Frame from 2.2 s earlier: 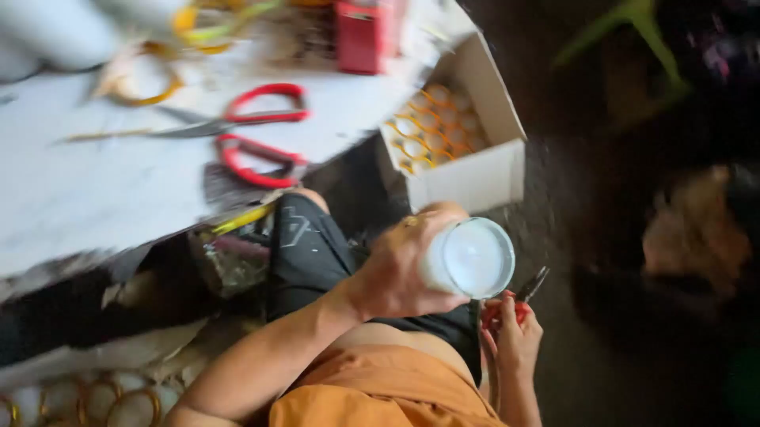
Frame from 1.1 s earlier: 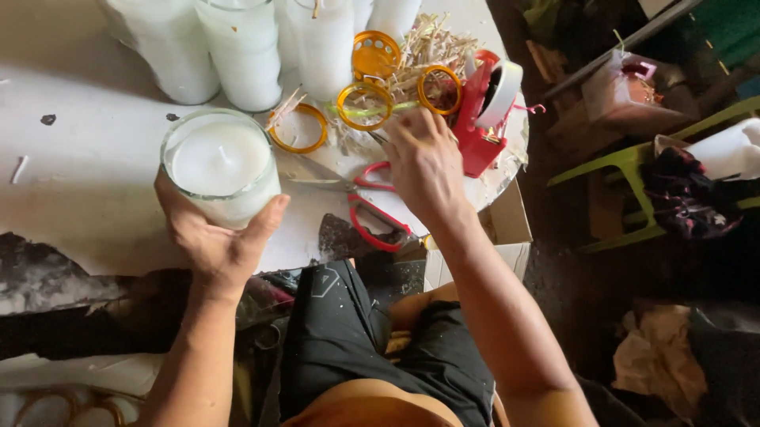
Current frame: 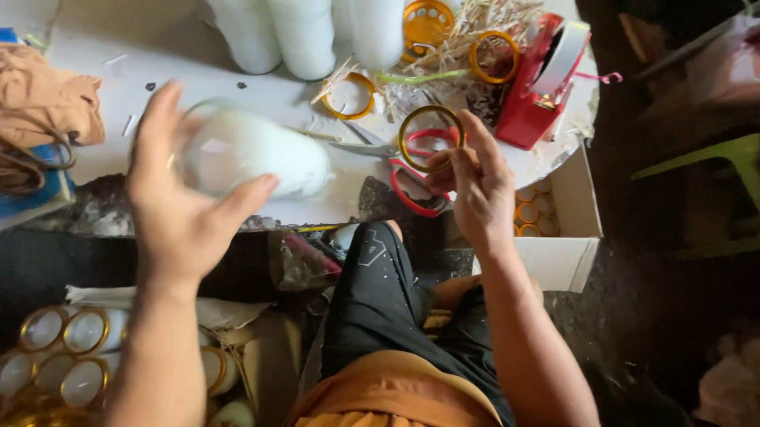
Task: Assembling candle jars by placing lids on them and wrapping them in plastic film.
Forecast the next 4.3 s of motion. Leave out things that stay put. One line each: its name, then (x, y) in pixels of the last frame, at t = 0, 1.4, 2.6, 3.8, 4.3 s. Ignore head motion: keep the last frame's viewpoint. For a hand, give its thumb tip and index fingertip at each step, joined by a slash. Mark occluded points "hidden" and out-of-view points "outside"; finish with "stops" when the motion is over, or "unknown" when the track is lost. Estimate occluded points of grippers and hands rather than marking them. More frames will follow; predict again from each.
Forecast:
white candle in glass jar: (252, 154) (254, 215) (253, 219) (271, 225) (263, 219)
gold ring lid: (431, 139) (352, 99) (348, 116) (353, 102) (264, 229)
left hand: (267, 178)/(173, 90) (278, 277)/(174, 229) (262, 273)/(204, 243) (281, 270)/(211, 243) (280, 268)/(213, 240)
right hand: (459, 152)/(465, 114) (349, 133)/(387, 65) (333, 164)/(362, 102) (346, 134)/(381, 74) (285, 262)/(286, 197)

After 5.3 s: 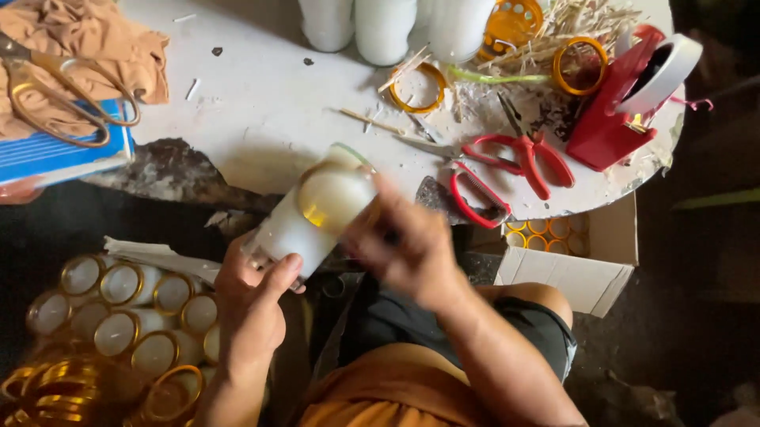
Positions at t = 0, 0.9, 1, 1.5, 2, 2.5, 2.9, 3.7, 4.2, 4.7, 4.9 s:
white candle in glass jar: (311, 217) (336, 230) (335, 234) (352, 197) (364, 147) (390, 170) (386, 160) (376, 203) (307, 206) (315, 202) (316, 207)
gold ring lid: (337, 197) (421, 105) (379, 129) (385, 84) (412, 105) (513, 71) (447, 170) (550, 74) (430, 131) (323, 201) (387, 140)
left hand: (294, 259)/(272, 229) (324, 287)/(300, 235) (338, 300)/(319, 229) (379, 248)/(328, 160) (407, 194)/(341, 100) (420, 209)/(367, 121) (428, 197)/(359, 105) (406, 235)/(355, 152) (320, 255)/(239, 210) (340, 259)/(259, 210) (343, 256)/(260, 209)
right hand: (376, 212)/(381, 211) (405, 134)/(449, 83) (383, 154)/(411, 108) (388, 150)/(446, 41) (407, 158)/(474, 53) (490, 144)/(521, 92) (431, 221)/(513, 131) (520, 116)/(605, 50) (418, 179)/(466, 124) (359, 222)/(361, 205) (372, 190)/(403, 136)

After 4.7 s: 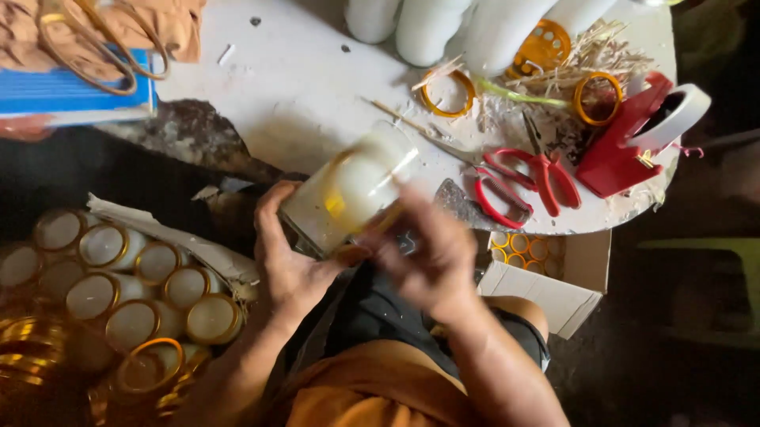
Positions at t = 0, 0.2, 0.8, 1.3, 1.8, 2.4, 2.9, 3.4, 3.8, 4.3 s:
white candle in glass jar: (349, 190) (349, 195) (364, 188) (362, 193) (359, 188) (351, 213) (359, 219) (352, 213) (347, 220) (342, 217)
gold ring lid: (362, 190) (439, 140) (383, 168) (440, 119) (407, 165) (393, 176) (423, 175) (478, 121) (423, 153) (399, 145)
left hand: (367, 250)/(291, 190) (368, 248)/(292, 189) (372, 242)/(306, 191) (373, 245)/(309, 188) (360, 249)/(304, 185) (353, 271)/(316, 218) (338, 273)/(333, 232) (321, 242)/(339, 220) (306, 235)/(342, 217) (303, 230)/(352, 224)
right hand: (393, 216)/(399, 199) (413, 186)/(456, 139) (392, 197)/(429, 135) (416, 168)/(427, 174) (408, 208)/(429, 190) (401, 210)/(424, 180) (371, 267)/(392, 195) (371, 267)/(388, 190) (428, 189)/(458, 142) (404, 198)/(423, 175)

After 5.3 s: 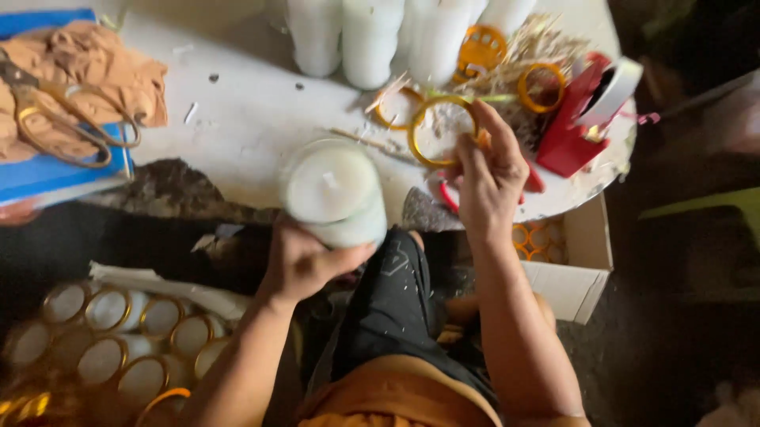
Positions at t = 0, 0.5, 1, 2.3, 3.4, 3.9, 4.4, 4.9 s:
white candle in glass jar: (336, 196) (383, 153) (378, 157) (385, 145) (385, 145) (385, 145) (385, 145) (384, 151)
gold ring lid: (444, 130) (413, 124) (383, 136) (388, 124) stops
red tape dispenser: (584, 115) (584, 115) (584, 115) (584, 115) (602, 110) (597, 109) (587, 119) (587, 119)
strip of clear tape: hidden hidden hidden hidden (535, 249) (524, 257) (553, 223) (455, 187)
left hand: (364, 246)/(352, 197) (402, 196)/(351, 101) (396, 191)/(361, 106) (471, 282)/(470, 261) (589, 154)/(595, 163) (578, 155)/(575, 164) (509, 165)/(526, 157) (325, 129)/(342, 128)
right hand: (462, 139)/(475, 105) (425, 106)/(418, 81) (403, 108)/(387, 90) (632, 142)/(651, 125) (527, 294)/(546, 300) (516, 292)/(536, 287) (564, 250)/(600, 228) (500, 204)/(505, 192)

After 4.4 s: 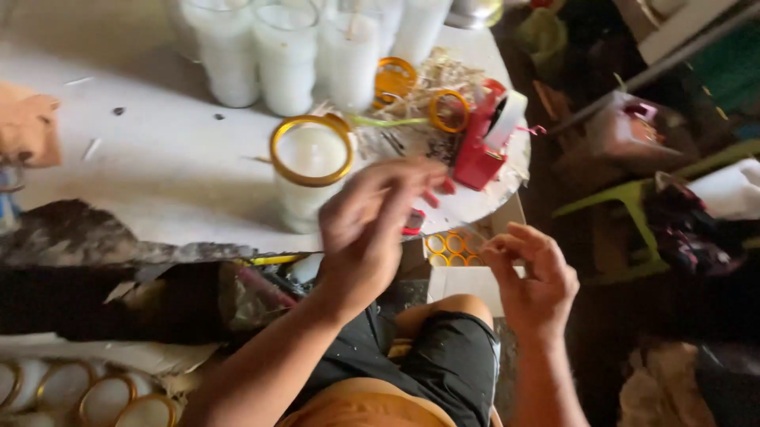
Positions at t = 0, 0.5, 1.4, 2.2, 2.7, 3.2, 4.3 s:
white candle in glass jar: (311, 173) (311, 174) (321, 160) (311, 172) (296, 183) (302, 197) (315, 163)
gold ring lid: (311, 151) (313, 150) (320, 146) (313, 153) (298, 173) (302, 183) (314, 147)
strip of clear tape: (465, 225) (379, 202) (383, 213) (349, 153) hidden hidden hidden
left hand: (415, 178)/(430, 170) (247, 157)/(264, 155) (357, 164)/(296, 109) (322, 211)/(286, 106) (325, 218)/(295, 124) (304, 241)/(312, 102) (358, 197)/(292, 113)
right hand: (482, 249)/(507, 226) (420, 214)/(422, 202) (402, 233)/(406, 224) (356, 158)/(344, 146) (374, 198)/(375, 195) (344, 192)/(325, 130) (360, 142)/(348, 117)

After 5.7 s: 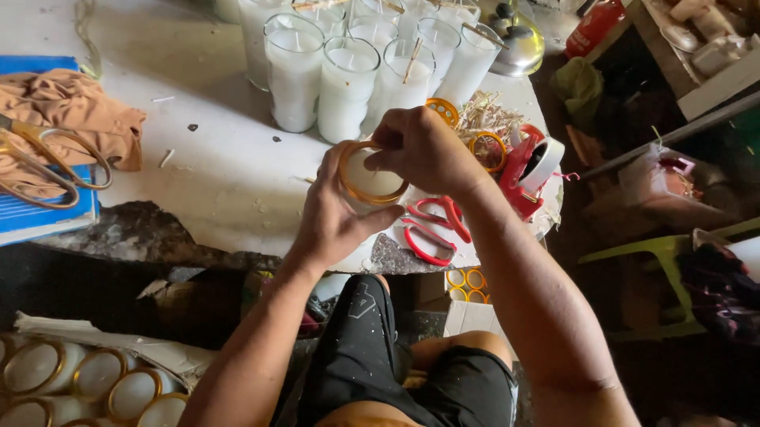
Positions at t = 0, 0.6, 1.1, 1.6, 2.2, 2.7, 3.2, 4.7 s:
red tape dispenser: (528, 173) (528, 173) (528, 173) (528, 173) (520, 195) stops
strip of clear tape: hidden hidden hidden hidden hidden hidden (509, 320) (423, 211)
left hand: (404, 213)/(361, 145) (402, 209)/(363, 143) (403, 207)/(360, 145) (477, 290)/(466, 284) (495, 259)/(493, 234) (528, 228)/(542, 246) (533, 234)/(537, 248) (351, 138)/(334, 136)
right hand: (369, 167)/(378, 145) (414, 138)/(406, 133) (380, 200)/(405, 146) (524, 208)/(566, 188) (543, 217)/(561, 195) (596, 349)/(653, 316) (497, 380)/(520, 358) (472, 251)/(472, 236)

